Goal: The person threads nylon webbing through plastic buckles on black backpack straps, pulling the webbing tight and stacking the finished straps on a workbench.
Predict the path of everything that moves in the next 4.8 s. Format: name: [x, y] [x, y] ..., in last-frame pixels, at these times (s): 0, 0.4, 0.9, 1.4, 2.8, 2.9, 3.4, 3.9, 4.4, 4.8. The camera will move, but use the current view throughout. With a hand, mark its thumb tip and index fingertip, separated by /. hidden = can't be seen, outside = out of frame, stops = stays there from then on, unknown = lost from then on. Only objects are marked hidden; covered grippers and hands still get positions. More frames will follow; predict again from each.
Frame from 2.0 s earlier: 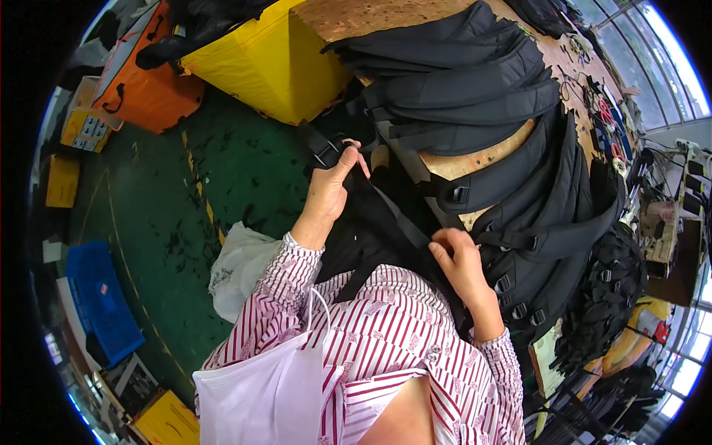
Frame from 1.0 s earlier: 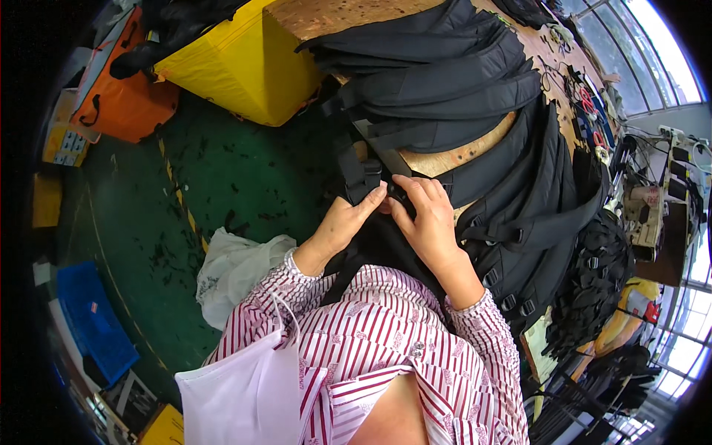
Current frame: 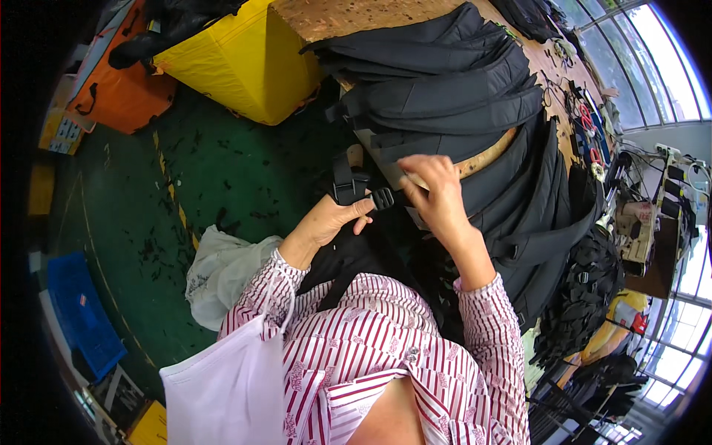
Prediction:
bunch of black webbing strips with buckles: [347, 187] [344, 178] [357, 164] [370, 163] [384, 162] [384, 162] [382, 164] [385, 162] [363, 159] [367, 170]
black padded shoulder strap: [458, 147] [467, 149] [473, 153] [475, 152] [472, 155] [471, 155] [471, 154] [472, 157] [479, 156] [464, 169]
left hand: [372, 200]/[373, 198] [369, 184]/[371, 187] [382, 161]/[387, 171] [396, 163]/[401, 172] [409, 170]/[404, 177] [408, 170]/[404, 177] [406, 170]/[407, 172] [405, 175]/[407, 177] [384, 165]/[386, 165] [388, 175]/[389, 170]
right hand: [402, 182]/[401, 162] [411, 159]/[407, 152] [423, 157]/[424, 161] [423, 155]/[421, 162] [437, 176]/[438, 171] [437, 177]/[438, 172] [424, 173]/[428, 163] [425, 192]/[415, 169] [428, 192]/[431, 167] [372, 397]/[340, 389]

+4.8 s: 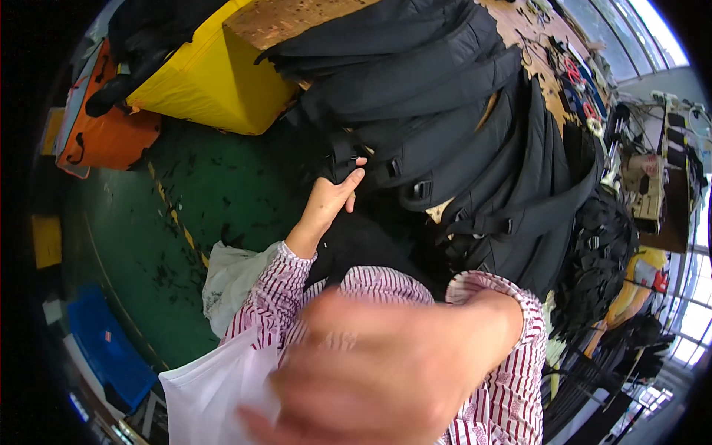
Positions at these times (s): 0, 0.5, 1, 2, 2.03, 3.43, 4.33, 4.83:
bunch of black webbing strips with buckles: [340, 165] [343, 174] [367, 178] [369, 208] [369, 209] [340, 191] [323, 169] [337, 160]
black padded shoulder strap: [447, 142] [447, 142] [460, 141] stops
black padded shoulder strap: hidden hidden [415, 140] [415, 140] [415, 140] [415, 140] [424, 126] [432, 121]
left hand: [362, 166]/[364, 161] [366, 174]/[373, 170] [395, 178]/[405, 176] [399, 235]/[404, 219] [399, 232]/[404, 220] [368, 205]/[379, 202] [350, 167]/[355, 171] [366, 159]/[364, 162]
right hand: [331, 400]/[290, 392] [420, 366]/[416, 352] [435, 172]/[432, 157] [392, 208]/[396, 183] [392, 208]/[396, 183] [373, 222]/[348, 192] [389, 156]/[393, 151] [391, 142]/[392, 147]

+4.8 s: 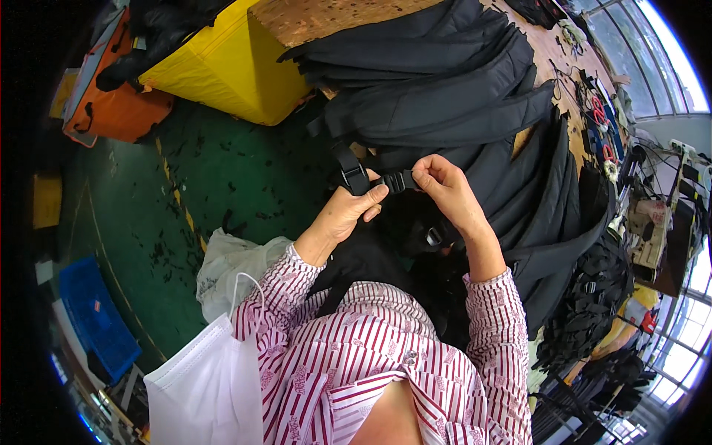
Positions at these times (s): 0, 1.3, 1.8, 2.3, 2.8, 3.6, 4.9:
bunch of black webbing strips with buckles: [355, 178] [365, 175] [368, 178] [370, 179] [368, 174] stops
left hand: [385, 183]/[383, 184] [394, 175]/[396, 181] [398, 179]/[398, 184] [403, 182]/[401, 185] [401, 181]/[396, 182] [397, 176]/[390, 176] [394, 178]/[397, 175]
right hand: [414, 168]/[414, 172] [416, 166]/[413, 170] [414, 168]/[411, 171] [413, 181]/[412, 168] [430, 178]/[433, 176] [420, 177]/[420, 168] [416, 178]/[407, 163]

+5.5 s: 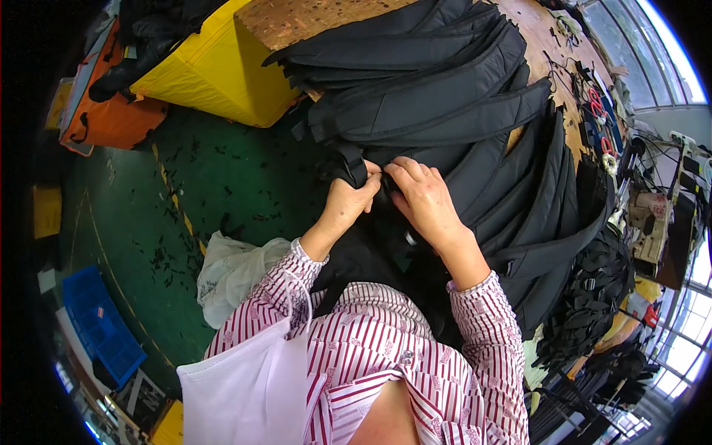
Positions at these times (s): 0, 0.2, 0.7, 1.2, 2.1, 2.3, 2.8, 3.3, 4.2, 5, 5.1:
bunch of black webbing strips with buckles: [352, 169] [334, 158] [326, 164] [355, 188] [354, 191] [356, 190] [357, 184] [359, 190] [319, 183] [322, 180] [324, 179]
black padded shoulder strap: hidden hidden hidden hidden [405, 157] [405, 157] [405, 157] [405, 157] [429, 152] stops
left hand: [378, 174]/[380, 172] [361, 162]/[362, 160] [357, 163]/[356, 162] [375, 197]/[379, 184] [382, 198]/[385, 194] [384, 205]/[387, 196] [383, 201]/[392, 187] [387, 203]/[395, 189] [346, 179]/[354, 183] [350, 176]/[359, 177] [351, 175]/[360, 177]
right hand: [399, 194]/[390, 167] [398, 190]/[397, 166] [426, 190]/[431, 166] [379, 192]/[387, 172] [393, 204]/[392, 174] [376, 217]/[376, 194] [382, 207]/[391, 199] [395, 195]/[405, 198] [379, 166]/[370, 145] [380, 163]/[384, 158] [383, 159]/[387, 156]

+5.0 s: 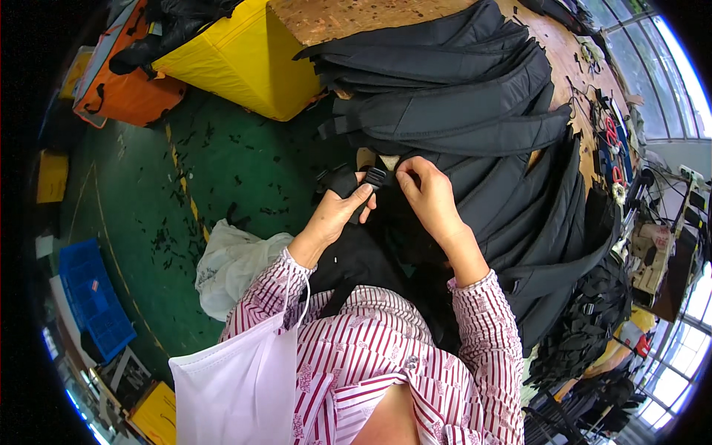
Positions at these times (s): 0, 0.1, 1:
bunch of black webbing strips with buckles: [343, 181] [344, 181] [360, 172]
black padded shoulder strap: [452, 166] [453, 165] [469, 169]
left hand: [371, 181]/[379, 182] [372, 180]/[380, 183] [387, 178]/[394, 181]
right hand: [402, 171]/[406, 166] [406, 168]/[409, 165] [410, 158]/[411, 166]

